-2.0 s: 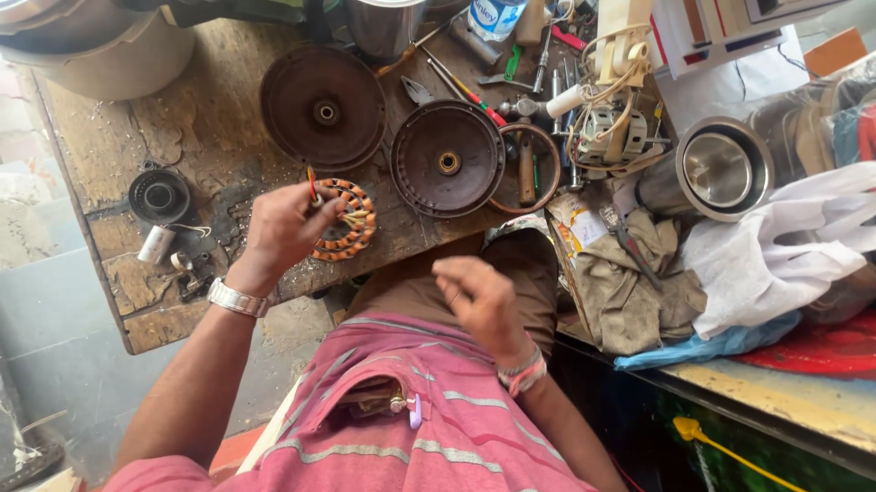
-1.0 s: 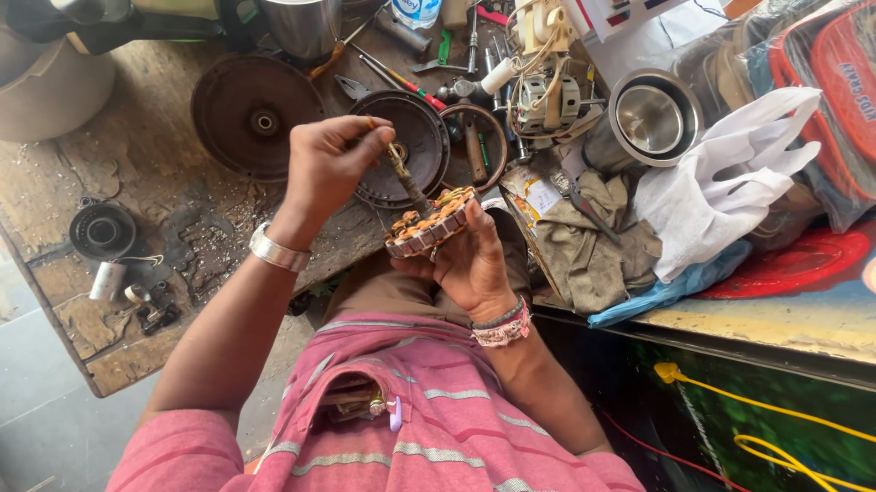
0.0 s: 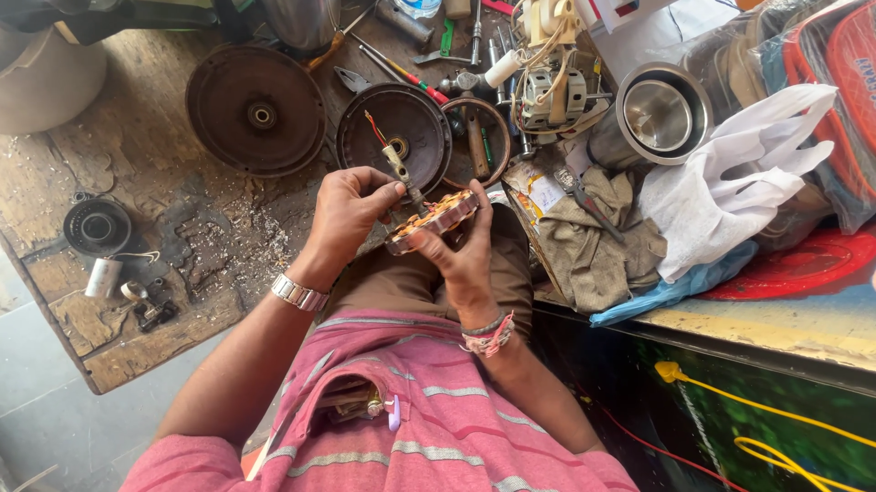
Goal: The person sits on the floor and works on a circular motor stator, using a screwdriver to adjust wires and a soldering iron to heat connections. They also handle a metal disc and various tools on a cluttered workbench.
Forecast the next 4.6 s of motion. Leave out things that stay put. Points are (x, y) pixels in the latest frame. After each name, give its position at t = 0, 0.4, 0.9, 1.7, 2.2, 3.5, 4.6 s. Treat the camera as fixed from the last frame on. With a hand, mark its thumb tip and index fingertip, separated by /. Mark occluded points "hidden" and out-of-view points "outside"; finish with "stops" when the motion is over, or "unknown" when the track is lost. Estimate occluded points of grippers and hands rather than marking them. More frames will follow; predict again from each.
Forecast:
copper-wound motor stator with shaft: (431, 221) (427, 226) (415, 253) (458, 220) (444, 224) (403, 220) (295, 185)
left hand: (402, 185)/(401, 191) (388, 180)/(390, 187) (353, 200)/(354, 192) (417, 188)/(421, 171) (403, 205)/(399, 198) (370, 258)/(353, 212) (266, 190)/(297, 168)
right hand: (419, 236)/(471, 178) (406, 248)/(462, 181) (398, 308)/(427, 197) (523, 198)/(449, 184) (451, 243)/(467, 179) (437, 220)/(429, 195) (419, 73)/(423, 57)

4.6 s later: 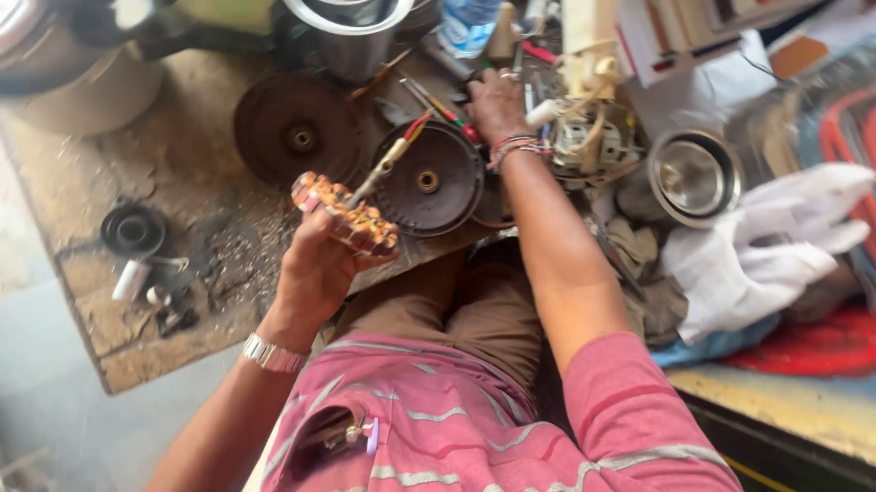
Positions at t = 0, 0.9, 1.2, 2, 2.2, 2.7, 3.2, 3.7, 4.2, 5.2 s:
copper-wound motor stator with shaft: (345, 215) (381, 230) (388, 241) (385, 239) (381, 239) (382, 239) (380, 242) (379, 237) (380, 234) (387, 246)
green-handled knife: hidden (436, 195) (433, 218) (421, 227) (415, 225) (412, 221) (427, 206) (410, 217) (413, 216) (419, 230)
left hand: (318, 218)/(348, 197) (370, 222)/(374, 208) (381, 237)/(382, 214) (387, 240)/(371, 213) (379, 241)/(366, 211) (380, 238)/(370, 208) (374, 240)/(369, 215) (385, 247)/(363, 206) (411, 268)/(345, 192) (427, 287)/(343, 200)
right hand: (467, 109)/(472, 95) (452, 207)/(443, 191) (437, 234)/(439, 219) (417, 231)/(423, 221) (414, 229)/(420, 217) (414, 228)/(420, 215) (426, 212)/(431, 205) (416, 222)/(425, 212) (420, 225)/(429, 215) (417, 232)/(426, 224)

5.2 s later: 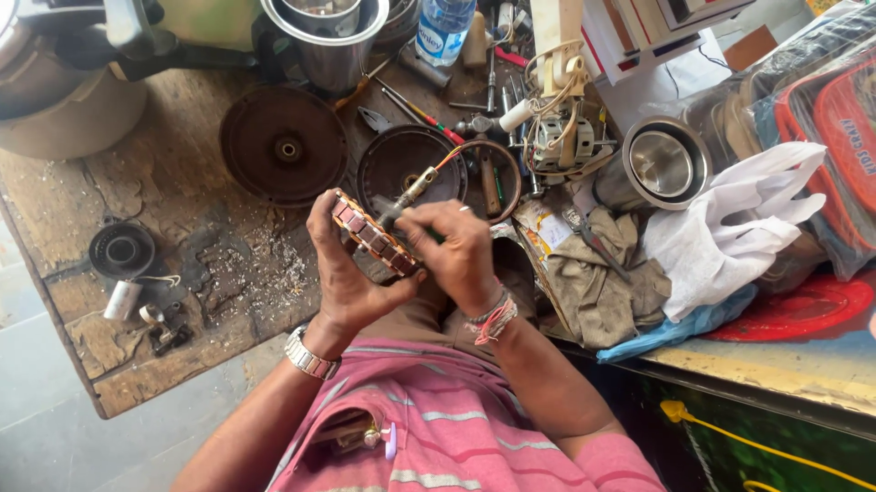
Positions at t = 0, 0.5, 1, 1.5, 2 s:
green-handled knife: (405, 217) (409, 202) (428, 177) (420, 190) (436, 208)
left hand: (416, 274)/(330, 192) (417, 273)/(339, 200) (416, 269)/(340, 199) (416, 269)/(329, 191) (409, 258)/(334, 195)
right hand: (404, 220)/(411, 211) (414, 214)/(417, 209) (432, 191)/(435, 187) (425, 199)/(430, 195) (426, 202)/(432, 199)

